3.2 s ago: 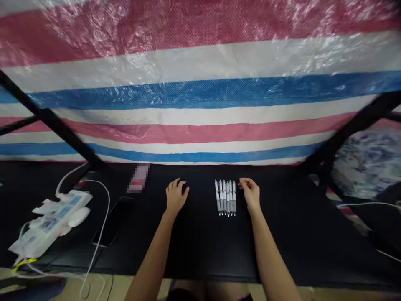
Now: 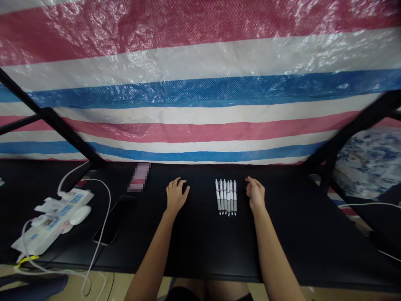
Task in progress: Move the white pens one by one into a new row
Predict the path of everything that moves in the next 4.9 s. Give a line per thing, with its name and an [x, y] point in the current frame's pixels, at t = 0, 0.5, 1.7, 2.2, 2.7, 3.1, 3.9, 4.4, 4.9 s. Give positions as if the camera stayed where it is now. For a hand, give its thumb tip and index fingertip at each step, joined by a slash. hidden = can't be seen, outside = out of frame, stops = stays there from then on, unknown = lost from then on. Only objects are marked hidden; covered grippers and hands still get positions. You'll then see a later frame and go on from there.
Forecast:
right hand: [248, 176]/[247, 181] [248, 176]/[247, 181] [249, 176]/[248, 181] [236, 179]/[236, 185] [220, 189]/[222, 193] [219, 191]/[221, 194] [214, 193]/[218, 195] [216, 190]/[219, 195] unknown

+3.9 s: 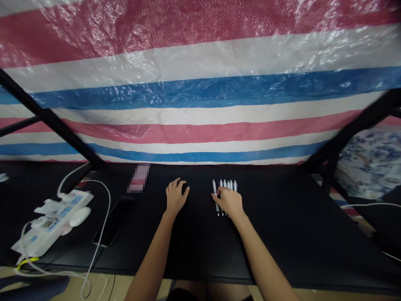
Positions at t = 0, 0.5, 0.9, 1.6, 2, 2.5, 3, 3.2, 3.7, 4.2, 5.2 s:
white pen with gray grip: [216, 196] [218, 195] [214, 193] [207, 188] [206, 188] [206, 188] [205, 188] [205, 187] [205, 187] [206, 189] [201, 187]
left hand: [187, 187]/[186, 182] [187, 187]/[186, 183] [190, 184]/[190, 180] [195, 185]/[194, 181] [193, 184]/[193, 183] [192, 182]/[191, 184] [191, 182]/[190, 184] [190, 182]/[190, 185] [190, 182]/[189, 185] [192, 182]/[190, 188] [183, 179]/[180, 191]

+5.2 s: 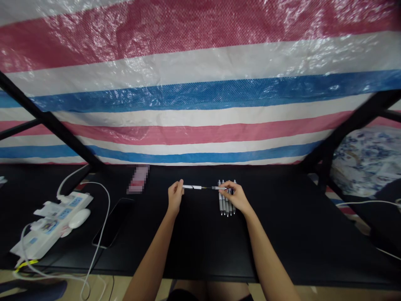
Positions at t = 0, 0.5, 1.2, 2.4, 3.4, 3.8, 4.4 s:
left hand: [182, 179]/[180, 191] [180, 179]/[177, 191] [185, 180]/[181, 192] [192, 183]/[187, 194] stops
right hand: [220, 189]/[220, 188] [222, 189]/[222, 187] [217, 191]/[217, 189] [214, 192]/[214, 191] [215, 190]/[212, 185] [215, 190]/[216, 194] [215, 190]/[216, 196]

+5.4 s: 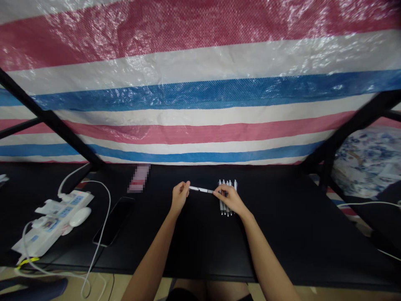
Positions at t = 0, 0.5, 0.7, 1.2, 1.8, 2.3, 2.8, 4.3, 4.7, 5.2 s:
white pen with gray grip: [203, 190] [203, 191] [203, 190] [188, 194] [187, 196] stops
left hand: [191, 181]/[186, 193] [190, 182]/[187, 192] [192, 182]/[190, 186] [184, 177]/[183, 173] [186, 176]/[186, 174] [188, 177]/[189, 174] [187, 177]/[189, 173] [186, 176]/[188, 175] [187, 176]/[189, 175] [191, 180]/[193, 177]
right hand: [214, 191]/[215, 195] [214, 191]/[216, 198] [213, 191]/[214, 199] [231, 178]/[226, 185] [243, 175]/[237, 181] [245, 175]/[239, 180] [244, 176]/[238, 180] [243, 176]/[238, 181] [244, 176]/[238, 180] [224, 183]/[226, 189]

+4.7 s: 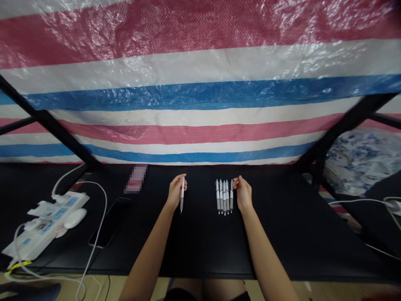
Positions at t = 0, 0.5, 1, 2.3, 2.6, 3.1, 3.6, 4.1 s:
white pen with gray grip: [218, 196] [218, 196] [216, 196] [209, 190] [209, 189] [204, 185] stops
left hand: [184, 176]/[186, 175] [189, 180]/[190, 177] [187, 180]/[189, 177] [194, 185]/[195, 178] [194, 185]/[196, 184] [188, 182]/[190, 182] stops
right hand: [240, 175]/[235, 180] [221, 182]/[223, 188] [214, 191]/[218, 193] [211, 192]/[210, 190] [213, 190]/[211, 187] [217, 185]/[215, 185] [217, 184]/[215, 181] [217, 185]/[216, 180]

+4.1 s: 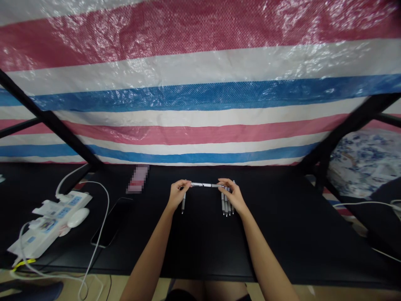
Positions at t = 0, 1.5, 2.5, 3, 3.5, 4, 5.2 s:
left hand: [191, 182]/[192, 184] [190, 181]/[190, 187] [184, 178]/[184, 189] [180, 177]/[181, 188] [181, 177]/[181, 188] [184, 178]/[183, 190] [188, 180]/[187, 190]

